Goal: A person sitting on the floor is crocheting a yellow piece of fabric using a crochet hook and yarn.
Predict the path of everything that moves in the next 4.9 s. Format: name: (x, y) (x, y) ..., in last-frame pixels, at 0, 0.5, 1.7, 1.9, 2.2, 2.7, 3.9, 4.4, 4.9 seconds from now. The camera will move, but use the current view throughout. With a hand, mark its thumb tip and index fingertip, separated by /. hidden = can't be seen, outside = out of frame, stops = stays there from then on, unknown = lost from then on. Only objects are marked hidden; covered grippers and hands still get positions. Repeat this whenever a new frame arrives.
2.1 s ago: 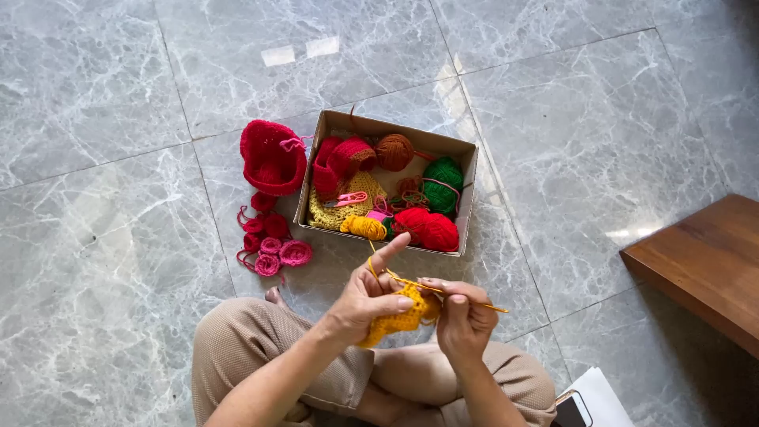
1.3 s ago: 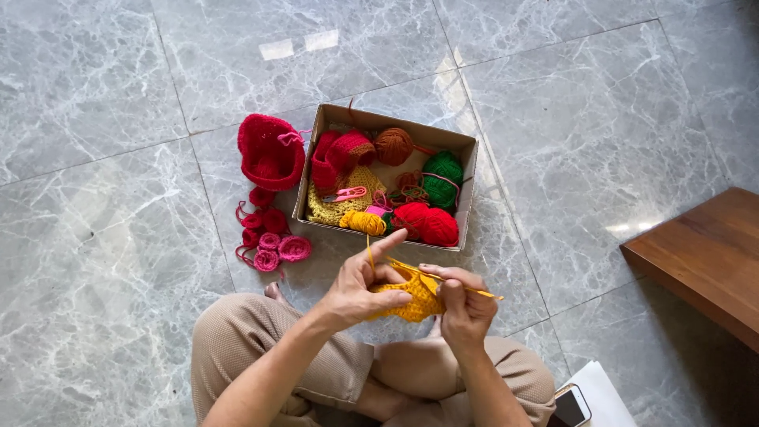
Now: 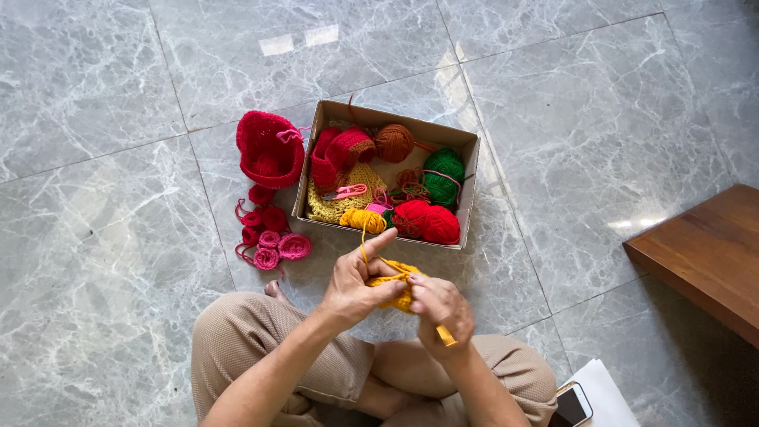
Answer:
yellow crochet piece: (396, 288) (399, 308) (394, 300) (400, 281) (407, 293) (405, 287) (406, 293) (405, 284) (399, 308)
golden crochet hook: (432, 314) (463, 296) (456, 290) (448, 281) (464, 277) (443, 288) (433, 281) (424, 301) (459, 294)
left hand: (400, 286)/(394, 232) (392, 295)/(405, 257) (387, 295)/(400, 267) (403, 297)/(403, 235) (400, 289)/(398, 233) (410, 295)/(398, 230) (410, 299)/(400, 232) (407, 296)/(398, 233) (387, 294)/(402, 246)
right hand: (415, 298)/(415, 292) (474, 299)/(464, 293) (468, 290)/(461, 285) (463, 282)/(451, 279) (479, 278)/(466, 270) (439, 287)/(435, 280) (445, 282)/(431, 276) (412, 297)/(412, 291) (461, 296)/(453, 289)

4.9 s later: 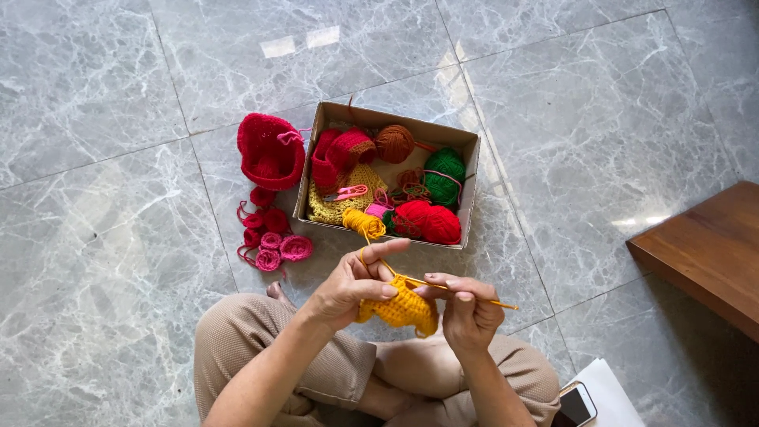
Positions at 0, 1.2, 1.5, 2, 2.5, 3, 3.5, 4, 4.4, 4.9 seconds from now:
yellow crochet piece: (401, 307) (412, 306) (411, 308) (393, 294) (407, 293) (402, 288) (404, 293) (406, 279) (403, 294) (398, 311)
golden crochet hook: (460, 293) (456, 279) (462, 276) (425, 301) (458, 284) (430, 290) (446, 296) (441, 289) (442, 294) (457, 286)
small yellow yarn skein: (364, 223) (364, 223) (364, 223) (364, 223) (364, 223) (364, 223) (364, 226) (343, 197) stops
left hand: (389, 294)/(404, 246) (404, 301)/(412, 247) (398, 300)/(412, 257) (403, 293)/(405, 238) (394, 288)/(402, 255) (412, 290)/(403, 235) (391, 288)/(398, 237) (408, 301)/(402, 233) (398, 299)/(401, 231) (380, 310)/(405, 265)
right hand: (463, 295)/(454, 288) (471, 281)/(457, 271) (483, 273)/(465, 274) (412, 299)/(412, 295) (476, 287)/(465, 281) (426, 291)/(426, 283) (447, 300)/(444, 291) (443, 290)/(435, 282) (440, 295)/(435, 287) (477, 282)/(462, 281)

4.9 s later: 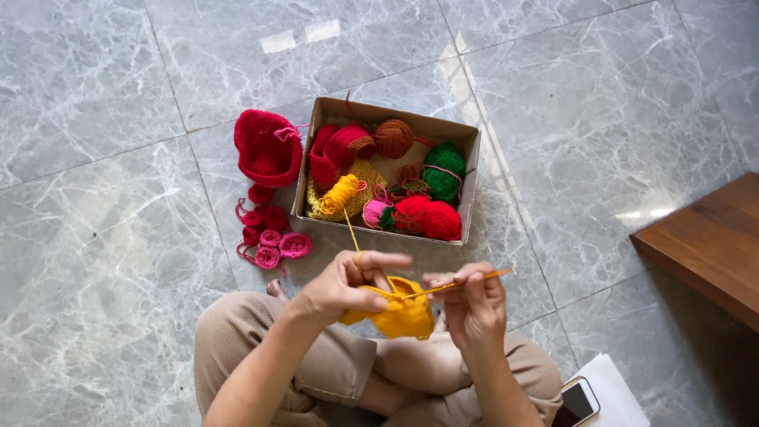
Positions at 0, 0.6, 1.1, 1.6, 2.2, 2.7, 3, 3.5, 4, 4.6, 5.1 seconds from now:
yellow crochet piece: (398, 310) (407, 309) (402, 337) (402, 292) (398, 291) (397, 283) (397, 284) (399, 286) (398, 305) (402, 327) (416, 352)
golden crochet hook: (458, 283) (454, 279) (457, 294) (452, 262) (458, 264) (450, 266) (449, 262) (445, 266) (444, 264) (463, 294) (461, 328)
left hand: (380, 308)/(405, 263) (400, 305)/(416, 246) (377, 318)/(411, 257) (405, 285)/(407, 266) (401, 275)/(405, 265) (402, 276)/(406, 264) (403, 276)/(406, 265) (401, 283)/(405, 248) (400, 286)/(408, 243) (406, 289)/(404, 251) (407, 320)/(407, 284)
right hand: (478, 279)/(463, 279) (473, 277)/(456, 270) (480, 294)/(458, 293) (469, 261)/(455, 256) (474, 262)/(462, 257) (463, 262)/(452, 257) (468, 257)/(453, 254) (466, 259)/(452, 257) (458, 258)/(444, 256) (481, 293)/(464, 288) (474, 325)/(454, 323)

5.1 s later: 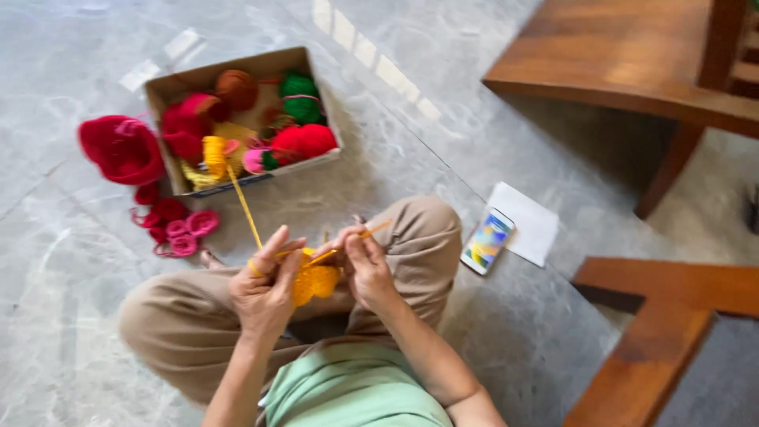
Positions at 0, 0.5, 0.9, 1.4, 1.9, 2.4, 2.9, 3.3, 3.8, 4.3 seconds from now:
yellow crochet piece: (313, 280) (324, 276) (310, 288) (298, 273) (287, 285) (297, 312) (262, 257) (285, 297) (303, 291) (295, 290)
golden crochet hook: (346, 244) (356, 235) (351, 229) (341, 219) (333, 238) (341, 260) (312, 264) (318, 265) (338, 247) (346, 276)
left hand: (295, 258)/(279, 229) (292, 250)/(280, 226) (246, 252)/(245, 267) (269, 249)/(251, 203) (292, 282)/(230, 212) (280, 308)/(284, 226) (279, 285)/(261, 236) (268, 286)/(266, 276) (280, 297)/(235, 227) (296, 297)/(258, 229)
right hand: (355, 237)/(341, 243) (343, 238)/(329, 249) (343, 231)/(333, 246) (338, 217)/(328, 231) (335, 234)/(322, 241) (341, 262)/(325, 263) (304, 267)/(296, 269) (292, 276)/(288, 268) (327, 248)/(319, 249) (328, 270)/(324, 265)

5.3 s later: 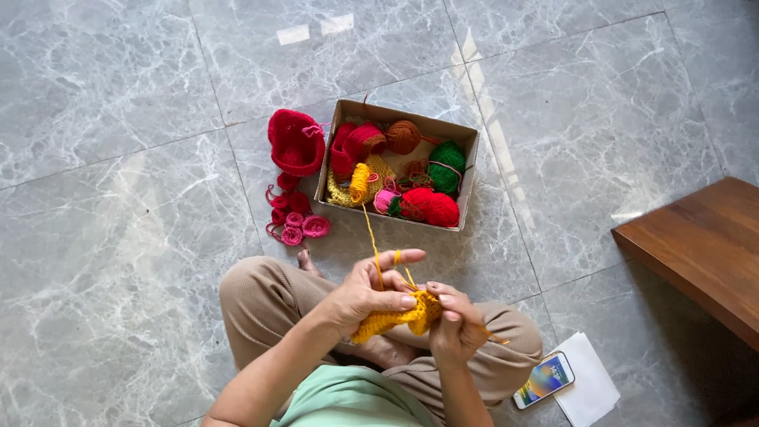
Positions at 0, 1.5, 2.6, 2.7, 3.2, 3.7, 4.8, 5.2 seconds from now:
yellow crochet piece: (401, 314) (415, 313) (403, 325) (399, 325) (423, 313) (424, 315) (416, 309) (414, 313)
golden crochet hook: (463, 320) (465, 311) (474, 323) (471, 319) (471, 308) (462, 312) (480, 316) (457, 308)
left hand: (406, 303)/(417, 255) (414, 309)/(424, 258) (397, 313)/(417, 262) (390, 311)/(411, 280) (421, 319)/(435, 271) (418, 320)/(430, 273) (411, 305)/(417, 278) (414, 309)/(418, 246)
right hand: (450, 314)/(446, 303) (466, 313)/(455, 302) (477, 327)/(467, 313) (484, 325)/(470, 315) (467, 305)/(461, 297) (468, 320)/(463, 306) (479, 315)/(475, 309) (451, 308)/(443, 297)

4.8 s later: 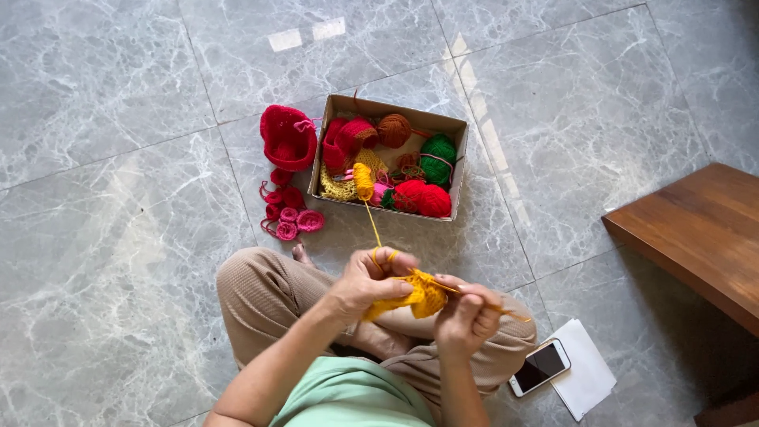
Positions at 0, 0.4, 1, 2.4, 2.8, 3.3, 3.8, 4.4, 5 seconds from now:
yellow crochet piece: (413, 295) (410, 299) (414, 299) (402, 317) (408, 305) (414, 299) (413, 306) (399, 318) (419, 290)
golden crochet hook: (474, 299) (452, 292) (468, 311) (475, 316) (474, 325) (473, 327) (469, 335) (475, 339) (474, 295)
left hand: (407, 291)/(412, 266) (410, 295)/(413, 234) (409, 295)/(409, 228) (398, 307)/(428, 250) (396, 301)/(423, 252) (412, 300)/(423, 248) (406, 294)/(417, 254) (408, 312)/(427, 274) (414, 296)/(427, 254)
right hand: (473, 297)/(469, 293) (446, 293)/(438, 283) (459, 310)/(456, 298) (468, 317)/(462, 305) (467, 325)/(461, 310) (463, 327)/(460, 312) (457, 330)/(453, 316) (468, 343)/(466, 328) (484, 300)/(475, 290)

